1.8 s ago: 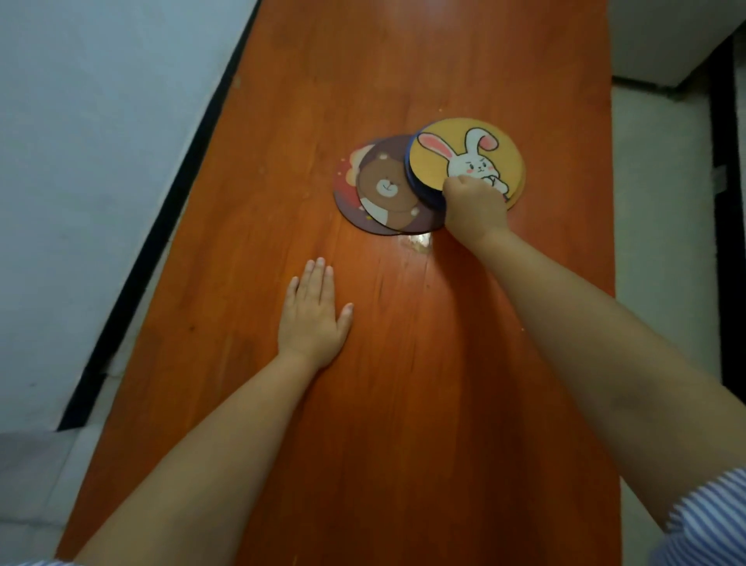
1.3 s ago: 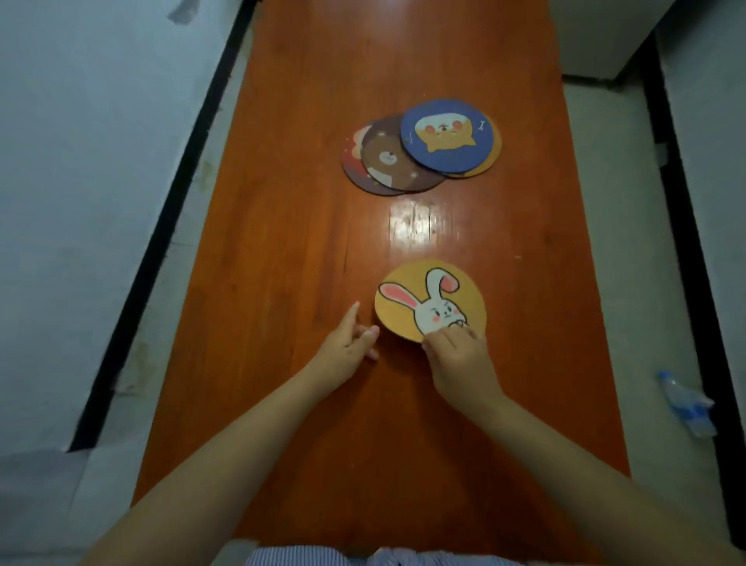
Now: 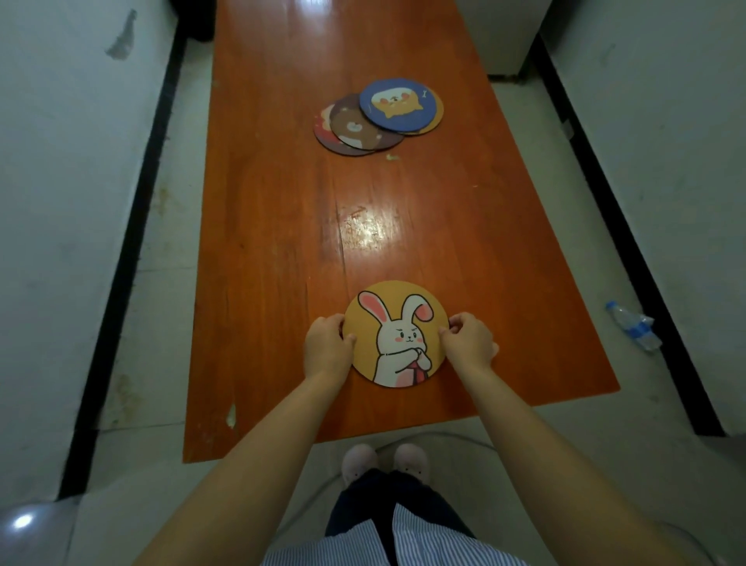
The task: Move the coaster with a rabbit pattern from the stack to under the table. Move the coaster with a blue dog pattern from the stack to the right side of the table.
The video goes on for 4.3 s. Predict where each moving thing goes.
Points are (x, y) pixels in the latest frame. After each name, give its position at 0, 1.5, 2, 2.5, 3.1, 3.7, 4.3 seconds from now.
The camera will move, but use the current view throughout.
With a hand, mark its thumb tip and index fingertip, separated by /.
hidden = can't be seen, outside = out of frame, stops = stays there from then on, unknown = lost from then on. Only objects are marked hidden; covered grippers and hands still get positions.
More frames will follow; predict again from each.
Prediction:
yellow rabbit coaster: (396, 334) (414, 347) stops
blue dog coaster: (397, 105) (397, 105) (397, 105) (397, 100) (319, 124) (256, 208) (263, 197)
left hand: (351, 329)/(342, 317) (158, 146)/(172, 139) (257, 91)/(265, 88) (292, 104)/(314, 89) (295, 88)/(305, 102) (249, 192)/(261, 188) (255, 183)/(269, 180)
right hand: (444, 325)/(451, 320) (251, 154)/(265, 152) (337, 114)/(333, 125) (370, 114)/(385, 112) (308, 156)/(311, 156) (261, 252)/(278, 252) (269, 247)/(287, 248)

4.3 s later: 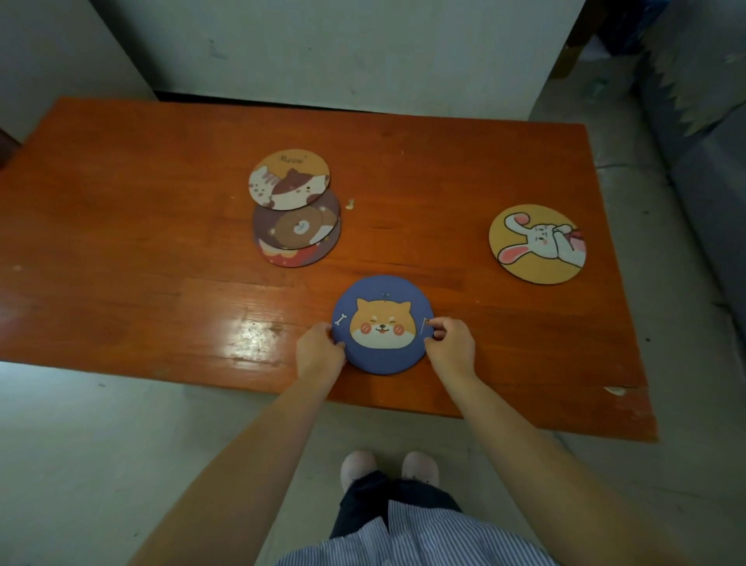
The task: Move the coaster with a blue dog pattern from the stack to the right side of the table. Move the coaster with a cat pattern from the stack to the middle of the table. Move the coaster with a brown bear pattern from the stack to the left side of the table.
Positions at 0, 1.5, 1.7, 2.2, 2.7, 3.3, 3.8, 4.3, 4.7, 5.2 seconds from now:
orange Meow cat coaster: (289, 180) (287, 179) (291, 178) (203, 215) (151, 283) (142, 291) (138, 298) stops
brown bear coaster: (296, 217) (296, 217) (296, 217) (296, 217) (296, 217) (296, 217) (296, 217) (296, 217) (292, 212) (148, 287)
left hand: (339, 343)/(333, 330) (145, 265)/(130, 239) (146, 266)/(131, 240) (137, 263)/(133, 243) (90, 279)/(103, 277) (94, 291)/(82, 288) (92, 294)/(78, 291) (131, 273)/(137, 256) (148, 285)/(146, 254) (119, 294)/(111, 299)
right hand: (431, 337)/(431, 321) (268, 212)/(280, 201) (281, 206)/(288, 199) (207, 249)/(196, 240) (143, 293)/(158, 290) (190, 280)/(195, 274) (194, 289)/(199, 282) (243, 237)/(263, 229) (265, 229)/(275, 232) (138, 298)/(136, 305)

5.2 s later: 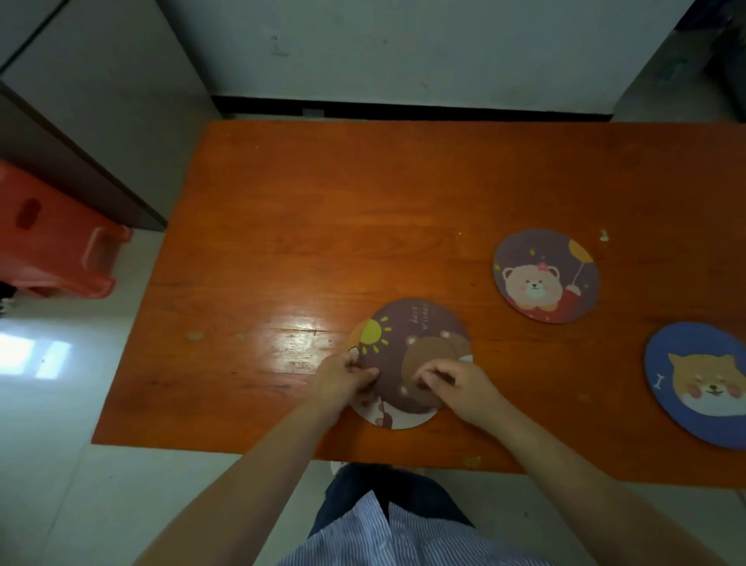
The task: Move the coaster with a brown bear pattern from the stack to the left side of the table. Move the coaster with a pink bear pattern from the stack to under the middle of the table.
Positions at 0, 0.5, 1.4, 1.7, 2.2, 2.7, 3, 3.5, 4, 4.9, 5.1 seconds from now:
brown bear coaster: (414, 356) (371, 353) outside (23, 231) (173, 176) (242, 234) (251, 263) (244, 258) (239, 259) (233, 266) (233, 266)
left hand: (376, 365)/(372, 373) (310, 353)/(319, 340) outside outside (138, 145)/(154, 137) (248, 187)/(264, 188) (270, 215)/(286, 221) (275, 217)/(289, 225) (271, 219)/(291, 221) (352, 88)/(364, 101) (376, 104)/(387, 116)
right hand: (421, 374)/(411, 380) (401, 320)/(409, 330) outside (53, 212)/(63, 215) (198, 187)/(191, 191) (240, 267)/(240, 273) (240, 297)/(239, 305) (230, 291)/(207, 291) (228, 291)/(203, 294) (333, 141)/(352, 155) (349, 141)/(347, 157)

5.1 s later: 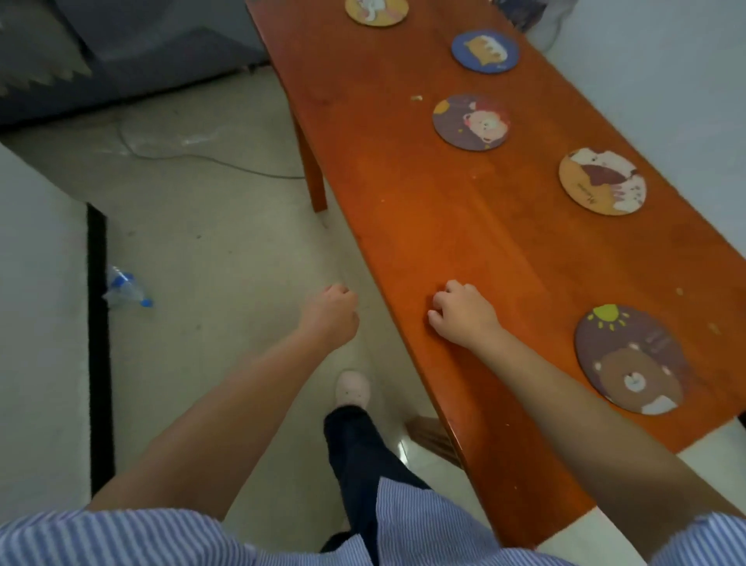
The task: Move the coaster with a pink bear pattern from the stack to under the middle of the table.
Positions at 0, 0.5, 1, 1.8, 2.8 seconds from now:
pink bear coaster: (471, 123) (471, 123) (471, 123) (414, 138) (389, 155)
left hand: (351, 308)/(350, 298) (351, 160)/(352, 159) (352, 108)/(366, 91) (342, 108)/(361, 95) (393, 126)/(397, 129)
right hand: (431, 306)/(440, 309) (435, 175)/(440, 183) (446, 144)/(459, 137) (395, 139)/(384, 140) (403, 195)/(399, 182)

